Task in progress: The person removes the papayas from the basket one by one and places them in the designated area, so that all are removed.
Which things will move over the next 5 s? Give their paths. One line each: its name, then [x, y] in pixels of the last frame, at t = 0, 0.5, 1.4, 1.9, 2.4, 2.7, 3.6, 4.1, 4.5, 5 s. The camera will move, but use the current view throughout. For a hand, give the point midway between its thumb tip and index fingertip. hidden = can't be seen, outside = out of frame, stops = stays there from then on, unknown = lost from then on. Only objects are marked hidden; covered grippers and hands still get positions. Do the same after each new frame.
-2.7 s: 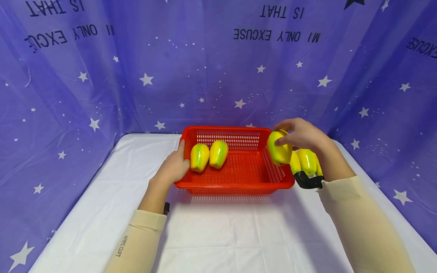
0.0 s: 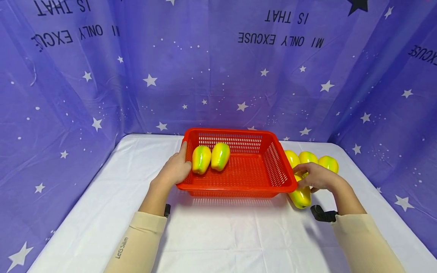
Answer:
yellow-green papaya: [221, 156] [221, 156] [221, 156] [221, 156] [221, 156] [221, 156] [220, 158] [221, 155] [232, 151] [244, 146]
right hand: [294, 182] [295, 178] [271, 146] [240, 139] [227, 141] [223, 143] [216, 149] [217, 147] [228, 142] [241, 137]

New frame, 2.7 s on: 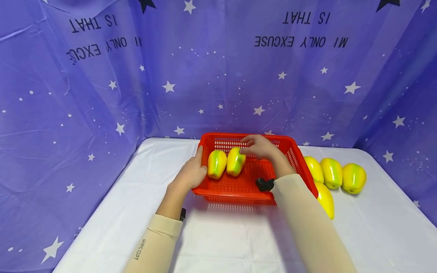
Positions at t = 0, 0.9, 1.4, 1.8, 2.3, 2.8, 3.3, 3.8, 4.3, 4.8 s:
yellow-green papaya: [236, 162] [236, 163] [236, 160] [248, 156] [261, 152] [270, 150] [281, 153] [296, 155] [311, 161] [326, 171]
right hand: [239, 148] [232, 154] [233, 152] [244, 147] [257, 142] [267, 140] [279, 142] [295, 144] [310, 149] [326, 159]

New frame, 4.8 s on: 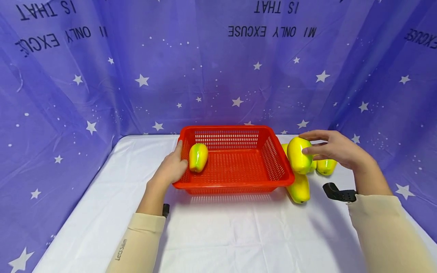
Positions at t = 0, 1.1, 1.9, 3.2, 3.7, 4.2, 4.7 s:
yellow-green papaya: [300, 155] [319, 179] [320, 185] [314, 186] stops
right hand: [300, 145] [322, 167] [319, 175] [312, 155] [282, 140] [258, 137] [226, 135]

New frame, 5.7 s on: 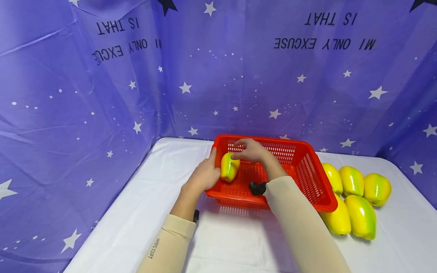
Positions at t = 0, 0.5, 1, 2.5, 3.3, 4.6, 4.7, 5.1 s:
yellow-green papaya: [230, 167] [229, 168] [230, 170] [249, 158] [282, 159] [333, 163] [337, 166] [357, 176]
right hand: [231, 152] [225, 159] [224, 163] [243, 150] [276, 150] [330, 154] [334, 157] [354, 165]

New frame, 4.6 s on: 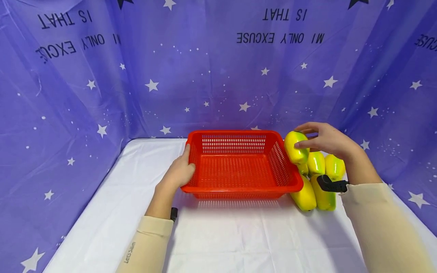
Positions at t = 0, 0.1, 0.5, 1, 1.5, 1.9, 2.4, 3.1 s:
yellow-green papaya: [296, 147] [300, 150] [316, 156] [336, 169] [351, 180] [354, 190] [349, 195] [348, 196]
right hand: [294, 139] [297, 142] [315, 147] [338, 160] [354, 170] [355, 179] [349, 185] unknown

